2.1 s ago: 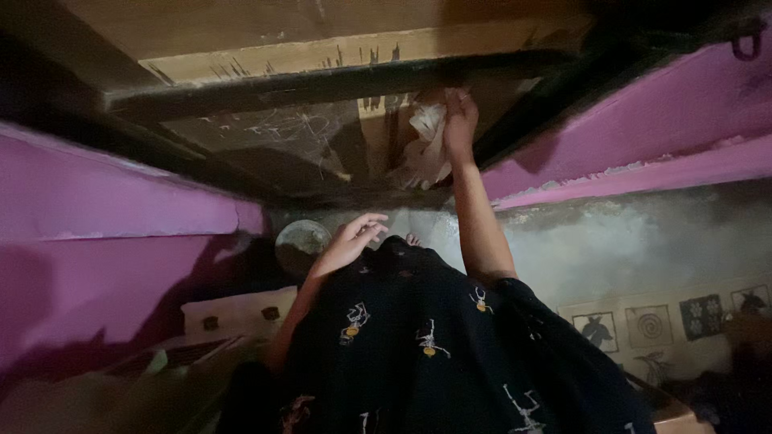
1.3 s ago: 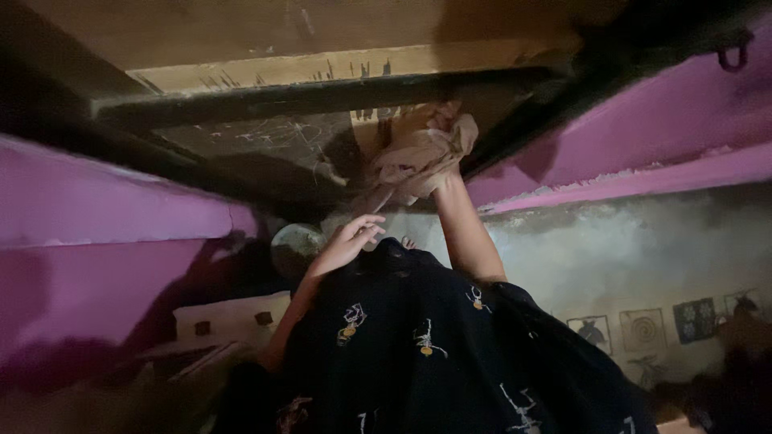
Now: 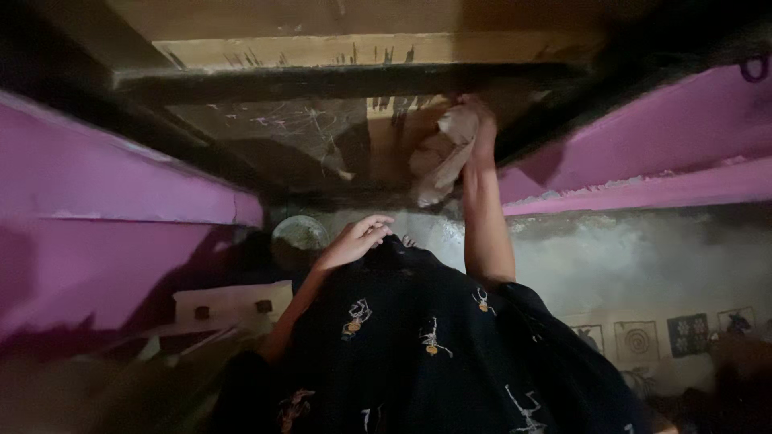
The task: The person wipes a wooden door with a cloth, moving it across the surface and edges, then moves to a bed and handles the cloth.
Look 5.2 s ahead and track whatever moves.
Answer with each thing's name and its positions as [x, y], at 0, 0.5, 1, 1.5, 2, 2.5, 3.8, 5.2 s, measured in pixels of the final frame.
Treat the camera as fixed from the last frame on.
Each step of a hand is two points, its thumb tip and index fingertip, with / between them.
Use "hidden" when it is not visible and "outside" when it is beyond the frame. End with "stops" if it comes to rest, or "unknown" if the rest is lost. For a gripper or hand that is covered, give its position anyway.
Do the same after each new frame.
beige cleaning cloth: [444, 152] [437, 156] [445, 163] [453, 224] [399, 217] [410, 204] [340, 92] [90, 119]
thin wood splinter: hidden hidden hidden [443, 180] [302, 185] hidden hidden hidden
left hand: [384, 229]/[391, 221] [385, 229]/[391, 220] [387, 221]/[394, 213] [431, 190]/[433, 181] [291, 188]/[295, 184] [172, 251]/[156, 252] [319, 221]/[322, 210] [136, 97]/[109, 92]
right hand: [464, 100]/[457, 102] [457, 104]/[451, 107] [482, 120]/[477, 123] [448, 190]/[446, 189] [421, 174]/[413, 186] [434, 180]/[422, 164] [341, 101]/[328, 71] [359, 222]/[352, 214]

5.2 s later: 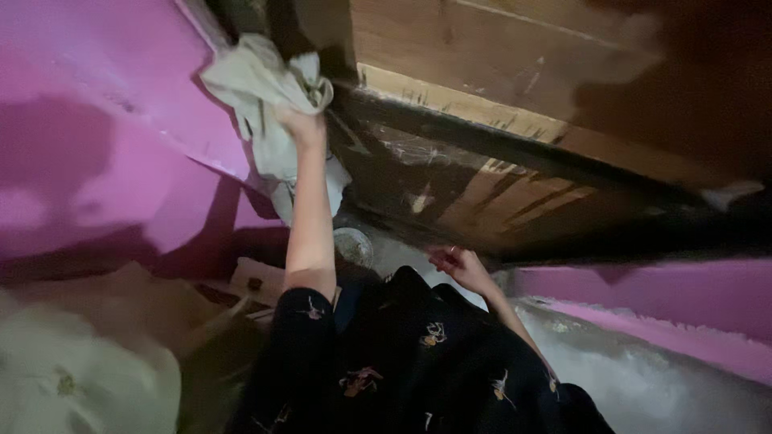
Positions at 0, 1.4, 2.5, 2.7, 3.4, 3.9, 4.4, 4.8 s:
beige cleaning cloth: [265, 96] [434, 225] [294, 145] [283, 132] [279, 126] [305, 161] [298, 109] [291, 107]
left hand: [305, 92]/[289, 81] [440, 230]/[442, 207] [257, 86]/[235, 76] [251, 83]/[237, 69] [217, 64]/[203, 48] [265, 119]/[257, 116] [263, 71]/[249, 58] [248, 84]/[234, 75]
right hand: [435, 261]/[430, 252] [433, 252]/[449, 203] [460, 250]/[464, 226] [466, 256]/[466, 233] [451, 264]/[447, 250] [441, 269]/[436, 255] stops

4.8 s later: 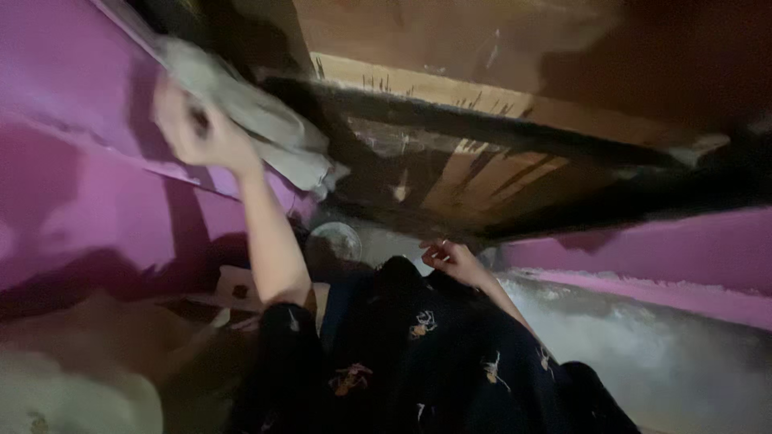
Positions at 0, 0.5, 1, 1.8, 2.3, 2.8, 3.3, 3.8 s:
beige cleaning cloth: [251, 111] [295, 127] [300, 120] [366, 130] [582, 193] [648, 197] [634, 173] [640, 180]
left hand: [201, 91]/[183, 82] [266, 83]/[252, 68] [300, 98]/[289, 80] [408, 131]/[419, 110] [608, 189]/[626, 185] [681, 181]/[696, 167] [649, 185]/[676, 172] [662, 194]/[670, 193]
right hand: [427, 261]/[422, 246] [431, 262]/[425, 248] [424, 270]/[420, 258] [416, 274]/[413, 262] [511, 287]/[506, 272] [578, 298]/[570, 292] [544, 287]/[537, 276] [552, 284]/[545, 275]

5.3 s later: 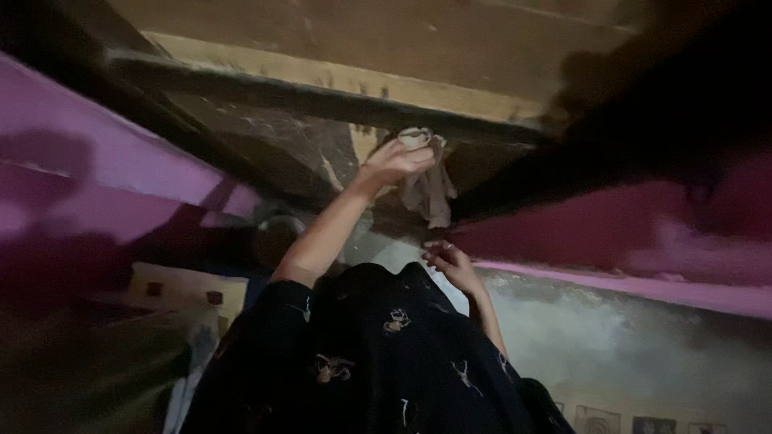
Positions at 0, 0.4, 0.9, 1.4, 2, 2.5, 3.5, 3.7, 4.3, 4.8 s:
beige cleaning cloth: [425, 171] [332, 148] [201, 121] [144, 109] [235, 135] [317, 145] [407, 181] [390, 191] [398, 176] [496, 177]
left hand: [421, 165]/[426, 160] [340, 145]/[350, 138] [166, 103]/[167, 103] [146, 84]/[116, 70] [211, 104]/[214, 92] [307, 126]/[320, 122] [302, 188]/[320, 186] [282, 195]/[294, 194] [305, 188]/[316, 188] [310, 176]/[319, 181]
right hand: [431, 255]/[426, 245] [374, 244]/[369, 233] [341, 250]/[337, 240] [356, 240]/[357, 231] [352, 241]/[351, 228] [375, 226]/[397, 199] [422, 159]/[433, 147] [409, 163]/[415, 153] [431, 153]/[432, 149] [542, 167]/[573, 163]

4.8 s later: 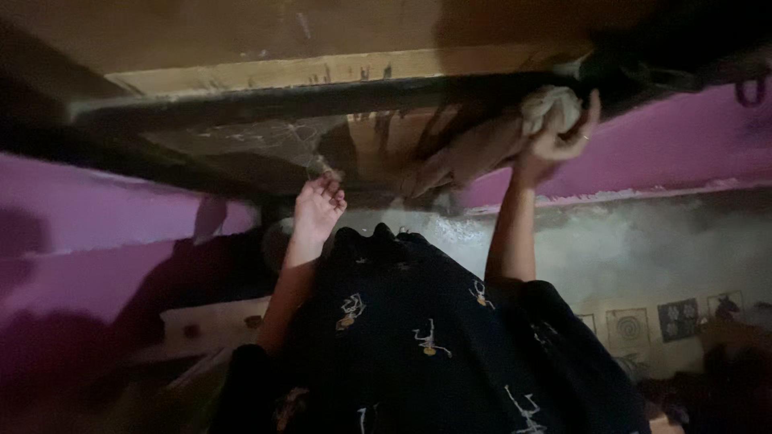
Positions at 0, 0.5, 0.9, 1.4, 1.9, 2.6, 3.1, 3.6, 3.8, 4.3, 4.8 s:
beige cleaning cloth: [513, 130] [471, 127] [527, 137] [496, 130] [529, 127] [417, 125] [287, 156] [120, 173] [132, 171] [165, 155] [199, 150]
left hand: [316, 180]/[326, 182] [307, 185]/[315, 184] [331, 180]/[343, 180] [322, 181]/[327, 187] [327, 176]/[334, 178] [323, 185]/[336, 182] [287, 160]/[269, 143] [105, 136]/[86, 146] [135, 139]/[120, 133] [105, 118]/[85, 109] [149, 105]/[143, 108]
right hand: [561, 108]/[592, 95] [494, 110]/[495, 112] [580, 115]/[597, 103] [527, 113]/[536, 102] [558, 114]/[563, 105] [427, 121]/[441, 102] [324, 209]/[301, 168] [357, 223]/[341, 202] [355, 225]/[346, 204] [364, 225]/[361, 215] [368, 225]/[365, 218]

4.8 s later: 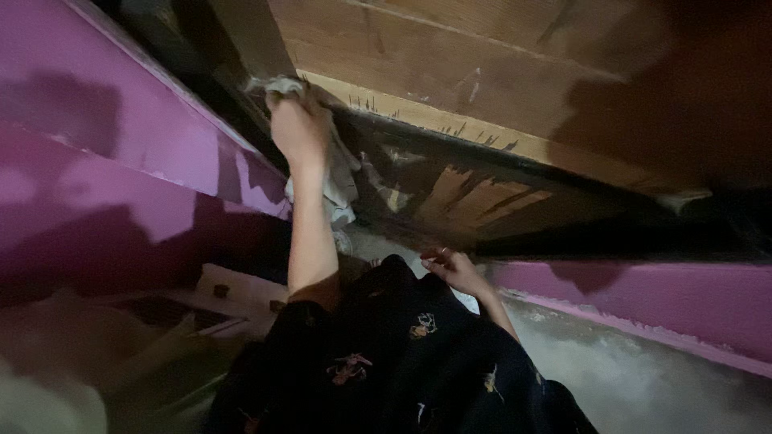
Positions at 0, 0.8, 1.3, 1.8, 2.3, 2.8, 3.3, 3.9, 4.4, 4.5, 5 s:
beige cleaning cloth: [323, 145] [362, 143] [397, 135] [453, 151] [437, 177] [450, 206] [451, 212] [450, 207] [532, 206] [536, 206] [556, 201]
left hand: [307, 98]/[299, 97] [364, 117]/[355, 116] [416, 139]/[404, 132] [472, 161]/[459, 151] [430, 159]/[436, 151] [442, 196]/[458, 183] [438, 204]/[453, 193] [443, 201]/[455, 187] [462, 211]/[473, 189] [456, 210]/[470, 193] [474, 195]/[472, 188]
right hand: [425, 263]/[423, 256] [434, 269]/[432, 263] [442, 272]/[441, 266] [456, 274]/[457, 268] [465, 262]/[460, 248] [479, 229]/[506, 207] [504, 224]/[518, 216] [492, 234]/[525, 201] [586, 200]/[598, 187] [577, 200]/[598, 181] [552, 188]/[574, 177]

